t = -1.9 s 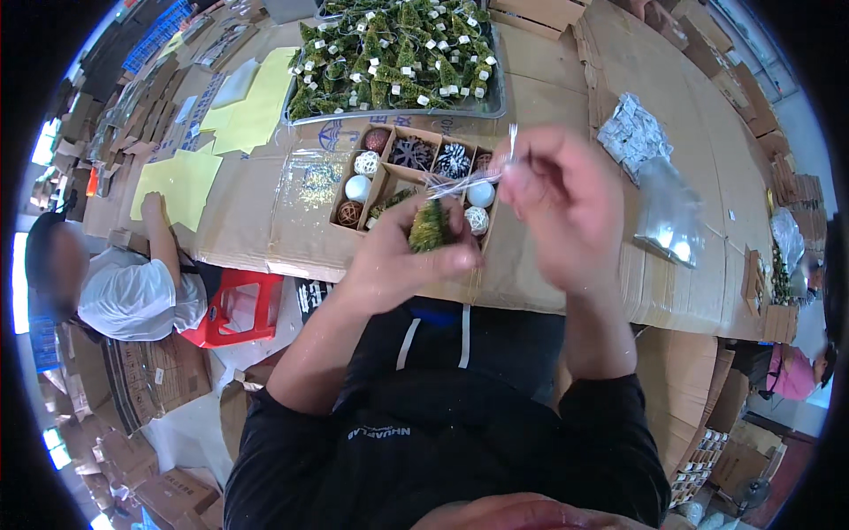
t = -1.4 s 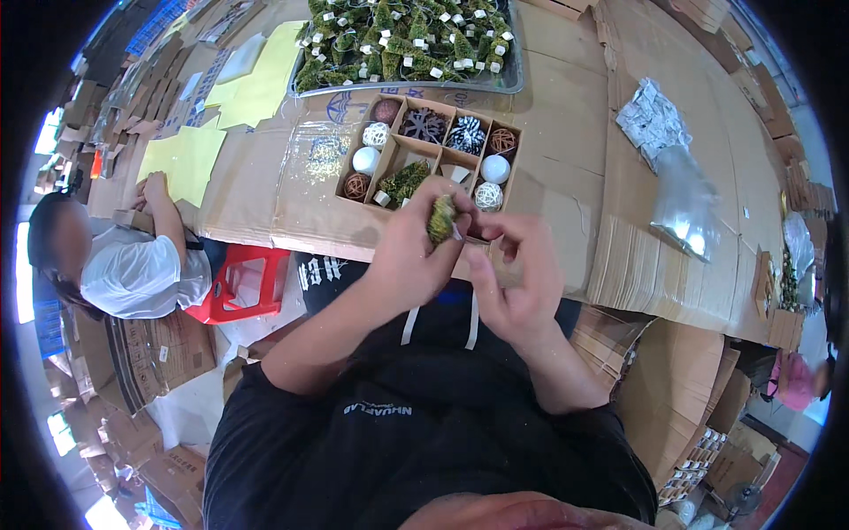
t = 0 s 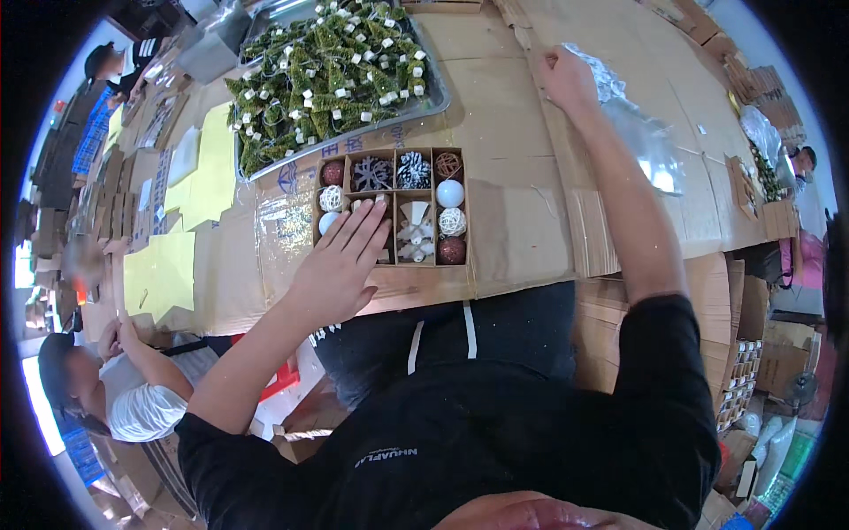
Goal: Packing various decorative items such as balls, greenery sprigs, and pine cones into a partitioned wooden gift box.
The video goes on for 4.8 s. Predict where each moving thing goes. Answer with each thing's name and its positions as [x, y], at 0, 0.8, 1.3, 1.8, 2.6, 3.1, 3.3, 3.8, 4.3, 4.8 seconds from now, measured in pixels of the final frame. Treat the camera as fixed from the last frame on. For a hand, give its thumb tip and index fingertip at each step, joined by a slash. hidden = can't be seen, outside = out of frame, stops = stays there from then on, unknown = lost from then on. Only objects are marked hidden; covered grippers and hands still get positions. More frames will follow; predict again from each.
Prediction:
clear plastic lid: hidden hidden hidden hidden hidden hidden [649, 156] [646, 154] [646, 159] [634, 169]
left hand: [375, 285]/[389, 224] [374, 266]/[384, 233] [377, 264]/[382, 224] [377, 263]/[380, 225] [378, 271]/[381, 232] [371, 272]/[386, 217] [370, 274]/[387, 225] [366, 272]/[378, 238] [361, 278]/[378, 226] [574, 282]/[599, 248]
right hand: [544, 71]/[548, 72] [442, 146]/[441, 135] [410, 231]/[403, 229] [414, 241]/[406, 235] [436, 203]/[423, 184] [633, 180]/[641, 177] [632, 179]/[634, 181] [623, 176]/[626, 177] [621, 176]/[619, 176] [603, 198]/[602, 202]

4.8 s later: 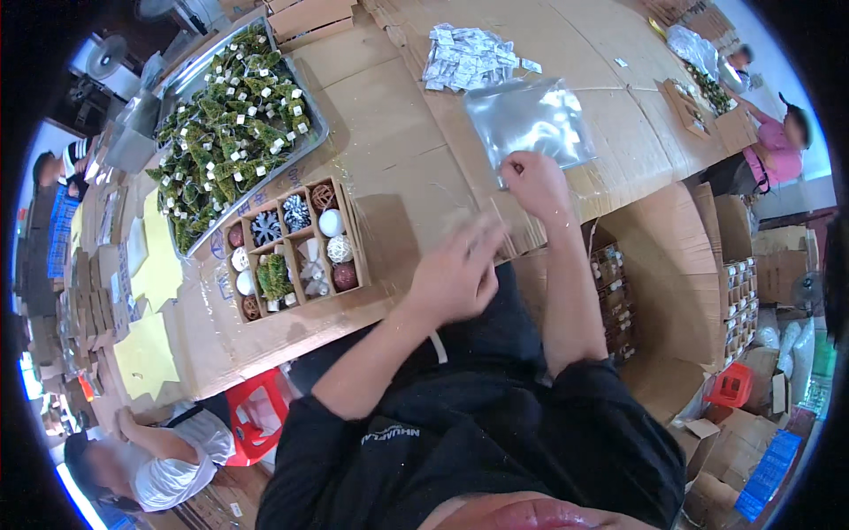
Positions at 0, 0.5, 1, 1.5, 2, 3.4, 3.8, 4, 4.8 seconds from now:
partitioned gift box of ornaments: [291, 249] [291, 249] [291, 249] [291, 249] [291, 249] [287, 259] [296, 261] [281, 265] [157, 339]
clear plastic lid: [531, 125] [526, 114] [386, 210] [277, 254] [279, 254] [278, 261] [288, 262] [273, 266] [154, 340]
left hand: [486, 267]/[499, 224] [502, 227]/[507, 182] [227, 333]/[230, 225] [228, 263]/[207, 249] [232, 255]/[221, 249] [239, 277]/[234, 278] [247, 275]/[242, 269] [227, 276]/[234, 264] [167, 349]/[178, 343]
right hand: [506, 167]/[509, 170] [553, 151]/[549, 151] [486, 216]/[475, 212] [384, 248]/[380, 258] [366, 241]/[372, 248] [346, 244]/[362, 226] [349, 241]/[364, 252] [337, 249]/[338, 247] [413, 222]/[415, 228]

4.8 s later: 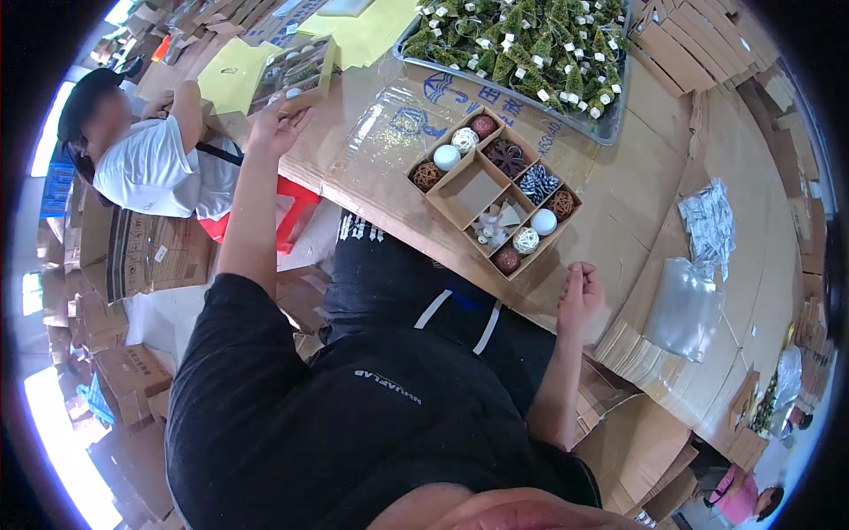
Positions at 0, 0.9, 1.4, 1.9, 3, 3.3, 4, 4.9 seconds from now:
partitioned gift box of ornaments: [292, 77] [299, 78] [299, 78] [319, 62] [302, 49] stops
clear plastic lid: [291, 74] [297, 77] [297, 77] [318, 60] [300, 47] stops
miniature green tree ornament: hidden hidden hidden hidden hidden [564, 109] [672, 40] hidden
left hand: [285, 92]/[297, 99] [403, 141]/[393, 145] [360, 125]/[324, 108] [278, 83]/[288, 79] [426, 164]/[416, 163] stops
right hand: [580, 265]/[574, 269] [565, 256]/[565, 259] [562, 249]/[561, 251] [560, 252]/[562, 253] [581, 131]/[589, 131] [570, 93]/[587, 94] [683, 44]/[675, 45] [612, 88]/[605, 89]

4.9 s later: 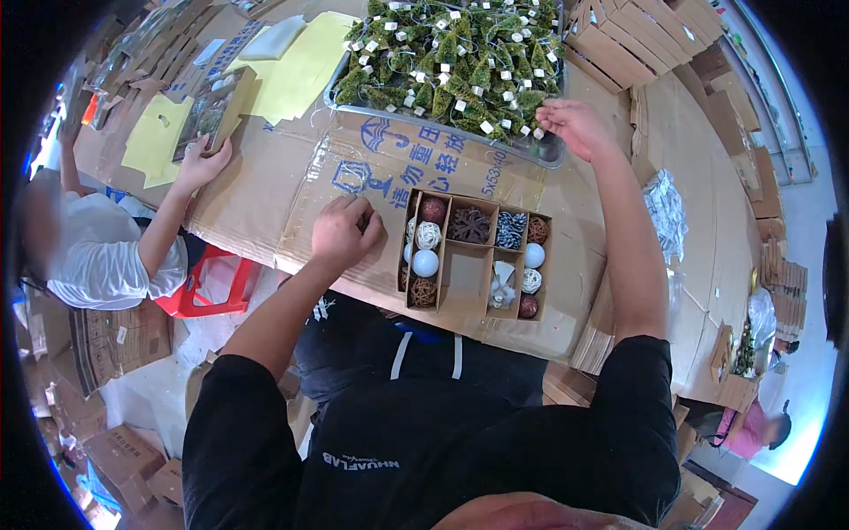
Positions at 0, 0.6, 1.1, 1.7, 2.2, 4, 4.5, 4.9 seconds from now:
miniature green tree ornament: [531, 102] [529, 112] [533, 115] [592, 120] hidden hidden hidden hidden
miniature green tree ornament: hidden hidden hidden hidden hidden hidden [536, 69] [576, 70]
right hand: [549, 102]/[541, 103] [521, 118]/[526, 106] [528, 99]/[529, 100] [600, 69]/[594, 70] [564, 62]/[567, 58] [512, 80]/[517, 77] [550, 55]/[549, 59] [612, 15]/[604, 22]

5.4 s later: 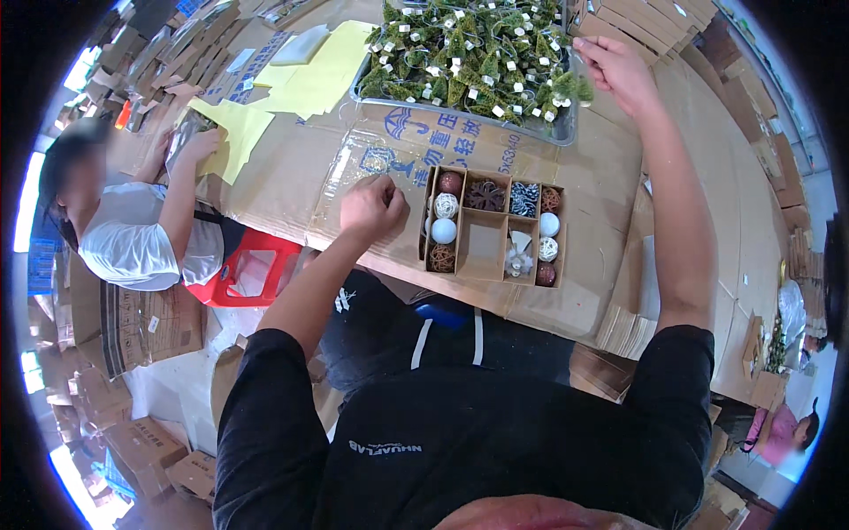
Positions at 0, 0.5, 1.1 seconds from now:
miniature green tree ornament: [572, 89] [558, 102] [555, 263]
left hand: [400, 191]/[392, 194] [392, 177]/[385, 176] [567, 277]/[569, 244]
right hand: [577, 41]/[578, 51] [606, 41]/[587, 44] [646, 248]/[635, 241]

